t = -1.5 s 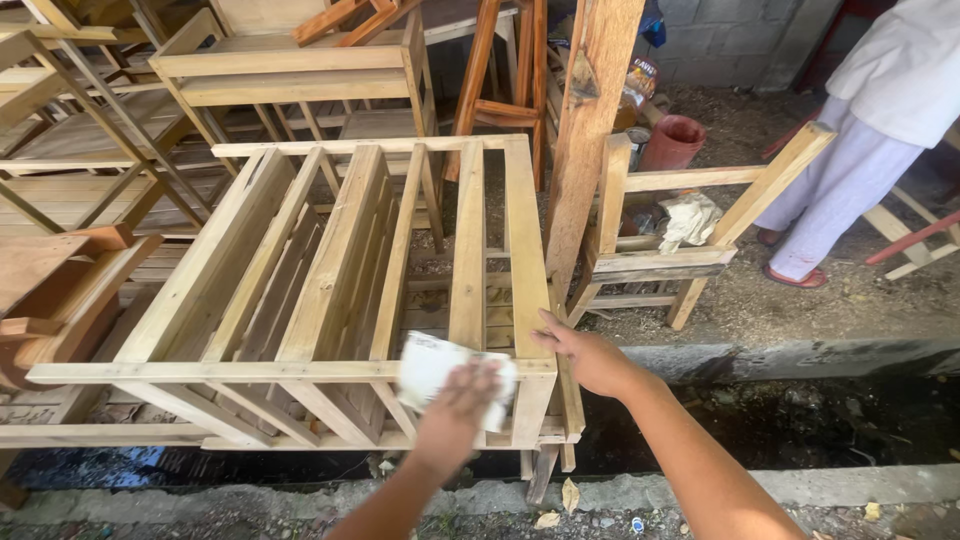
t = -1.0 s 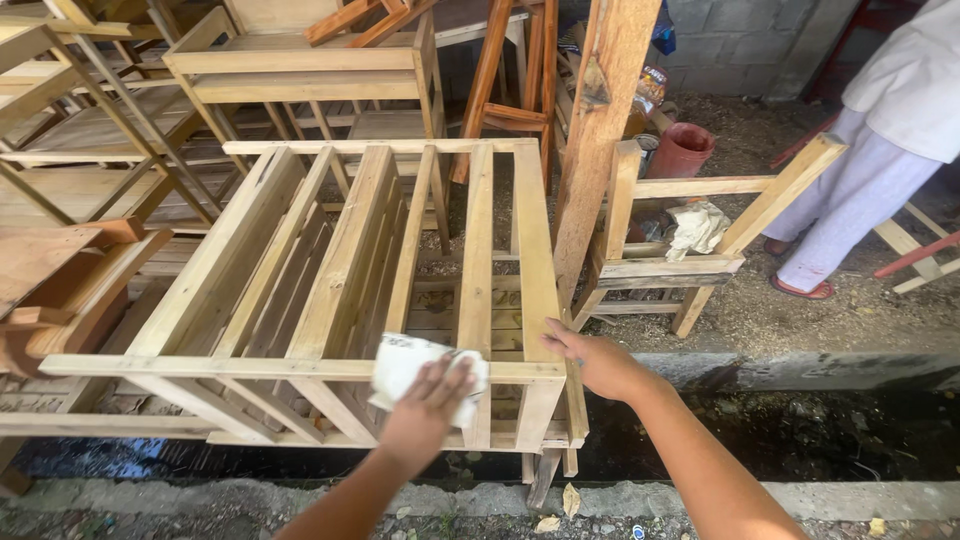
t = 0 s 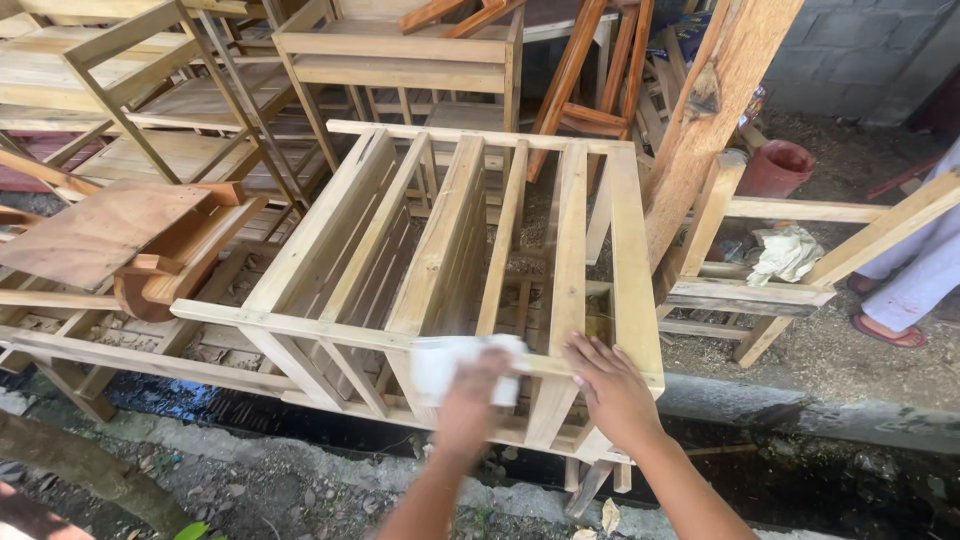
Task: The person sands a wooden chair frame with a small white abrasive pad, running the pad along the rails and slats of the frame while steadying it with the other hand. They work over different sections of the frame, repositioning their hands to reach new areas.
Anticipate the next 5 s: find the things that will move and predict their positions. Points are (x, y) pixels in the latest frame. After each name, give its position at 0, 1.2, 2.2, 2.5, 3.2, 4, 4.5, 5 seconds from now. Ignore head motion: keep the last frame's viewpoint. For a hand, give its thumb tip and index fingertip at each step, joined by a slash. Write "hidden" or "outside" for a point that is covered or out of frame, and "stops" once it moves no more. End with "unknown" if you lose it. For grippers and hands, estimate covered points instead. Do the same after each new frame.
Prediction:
white and orange sandpaper sheet: (465, 368) (413, 344) (258, 305) (116, 333) (273, 361) (179, 300) (171, 282) (232, 323)
left hand: (485, 401)/(504, 360) (413, 368)/(448, 358) (271, 299)/(247, 294) (143, 291)/(130, 289) (306, 328)/(293, 316) (201, 280)/(177, 282) (171, 283)/(181, 280) (267, 302)/(250, 295)
right hand: (575, 379)/(561, 346) (486, 359)/(513, 316) (364, 343)/(377, 301) (347, 338)/(359, 302) (351, 333)/(352, 293) (348, 334)/(350, 298) (346, 333)/(352, 299) (372, 344)/(357, 316)

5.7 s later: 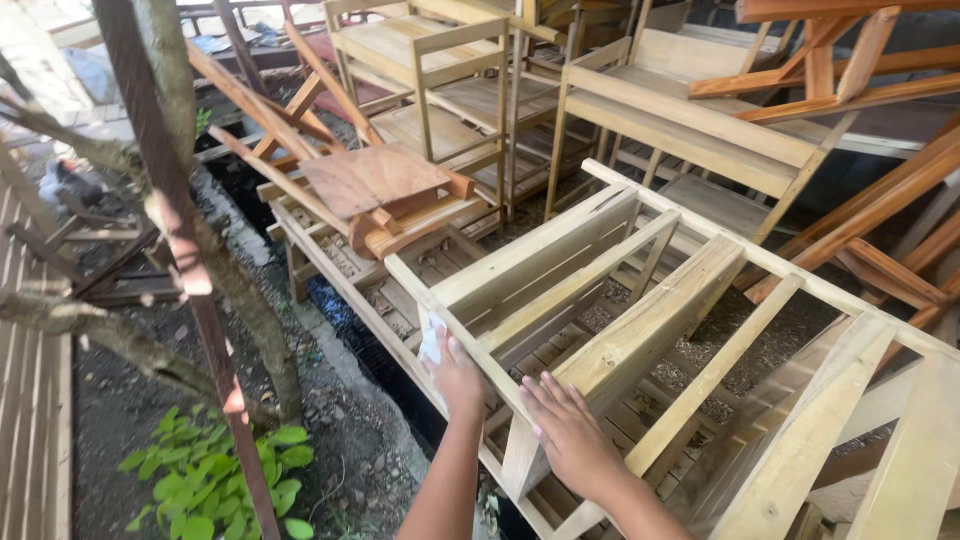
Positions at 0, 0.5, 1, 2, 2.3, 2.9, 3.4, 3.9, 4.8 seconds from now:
white and orange sandpaper sheet: (435, 341) (388, 360) (473, 407) (465, 379) (519, 451) (471, 382) (477, 380) (470, 391) (435, 334)
left hand: (457, 338)/(443, 321) (435, 332)/(409, 320) (496, 392)/(480, 370) (505, 377)/(496, 352) (559, 464)/(538, 433) (493, 374)/(476, 351) (493, 371)/(478, 347) (500, 390)/(495, 376) (463, 346)/(453, 335)
right hand: (542, 428)/(525, 388) (547, 418)/(526, 382) (547, 420)/(524, 385) (563, 443)/(543, 405) (560, 450)/(546, 405) (561, 437)/(534, 403) (529, 406)/(522, 376) (521, 394)/(524, 383) (528, 395)/(525, 380)

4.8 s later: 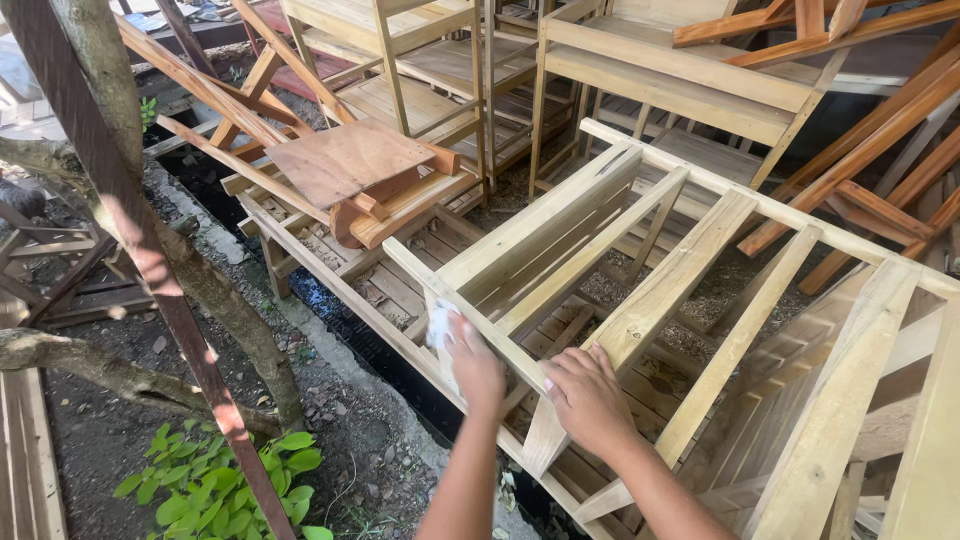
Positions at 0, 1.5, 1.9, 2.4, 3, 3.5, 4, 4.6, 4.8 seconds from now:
white and orange sandpaper sheet: (442, 327) (515, 369) (643, 503) (612, 484) (602, 480) (604, 497) (610, 490) (534, 399) (593, 460)
left hand: (475, 337)/(461, 325) (564, 403)/(544, 372) outside/(665, 509) (658, 478)/(617, 466) (633, 478)/(588, 442) (624, 465)/(592, 430) (654, 467)/(624, 428) (558, 393)/(538, 364) (614, 446)/(582, 410)
right hand: (552, 384)/(546, 367) (636, 448)/(617, 412) (698, 498)/(676, 473) (695, 499)/(676, 484) (682, 497)/(652, 459) (684, 500)/(662, 469) (684, 494)/(674, 485) (681, 503)/(661, 474) (680, 502)/(663, 476)

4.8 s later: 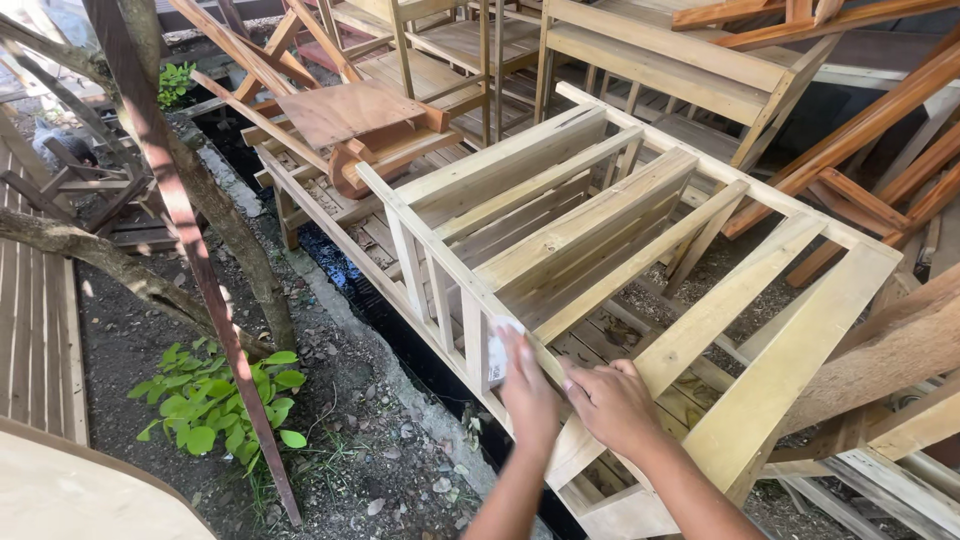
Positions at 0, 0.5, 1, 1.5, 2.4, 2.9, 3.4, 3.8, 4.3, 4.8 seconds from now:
white and orange sandpaper sheet: (502, 348) (507, 346) (502, 330) (479, 311) (468, 314) (485, 332) (513, 341) (507, 359) (525, 366) (548, 381)
left hand: (517, 333)/(502, 311) (523, 335)/(506, 314) (523, 334)/(505, 314) (511, 330)/(503, 313) (502, 317)/(490, 299) (520, 341)/(501, 323) (548, 361)/(531, 338) (549, 364)/(531, 337) (563, 381)/(538, 354) (588, 411)/(565, 382)
right hand: (566, 383)/(561, 367) (568, 381)/(560, 360) (569, 382)/(562, 364) (572, 383)/(563, 362) (580, 384)/(566, 363) (600, 418)/(588, 376) (633, 435)/(611, 396) (650, 457)/(618, 414) (646, 464)/(629, 424) (666, 464)/(637, 428)

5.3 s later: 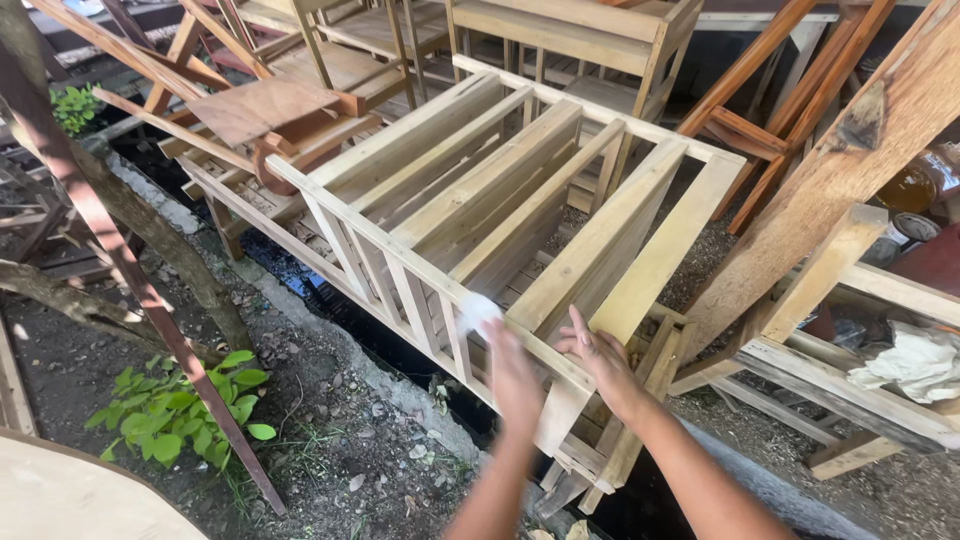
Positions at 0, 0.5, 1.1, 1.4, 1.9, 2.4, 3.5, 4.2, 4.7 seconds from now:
white and orange sandpaper sheet: (475, 315) (477, 332) (539, 378) (502, 359) (589, 437) (488, 334) (557, 341) (661, 221) (656, 225)
left hand: (508, 338)/(490, 318) (516, 340)/(498, 319) (575, 386)/(547, 360) (538, 367)/(524, 357) (584, 425)/(582, 428) (515, 315)/(493, 294) (598, 378)/(602, 343) (700, 228)/(685, 200) (700, 236)/(687, 201)
right hand: (584, 331)/(571, 306) (578, 335)/(555, 314) (614, 361)/(586, 314) (612, 375)/(585, 317) (638, 371)/(592, 321) (648, 376)/(593, 322) (646, 324)/(666, 305) (688, 258)/(712, 240) (688, 256)/(702, 245)

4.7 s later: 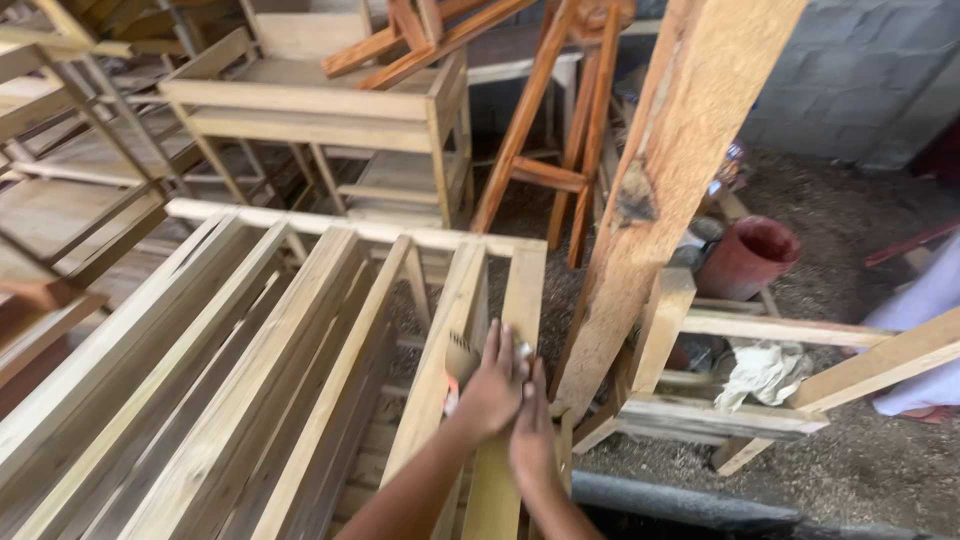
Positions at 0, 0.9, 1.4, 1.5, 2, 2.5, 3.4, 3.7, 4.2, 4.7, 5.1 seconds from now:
white and orange sandpaper sheet: (480, 366) (501, 307) (507, 306) (521, 323) (528, 313) (521, 320) (521, 298) (487, 502) (489, 462) (495, 424) (442, 532)
left hand: (531, 368)/(504, 321) (543, 299)/(521, 271) (536, 300)/(521, 292) (538, 322)/(527, 323) (549, 305)/(513, 304) (535, 320)/(524, 330) (531, 299)/(515, 310) (505, 489)/(494, 506) (496, 455)/(493, 469) (502, 416)/(492, 429) (450, 469)/(445, 476)
right hand: (527, 393)/(539, 362) (522, 407)/(538, 362) (518, 413)/(528, 368) (518, 412)/(530, 365) (518, 417)/(528, 367) (539, 401)/(565, 366) (537, 401)/(543, 358) (536, 398)/(544, 364) (512, 507)/(525, 457) (515, 502)/(532, 454) (518, 519)/(538, 470)

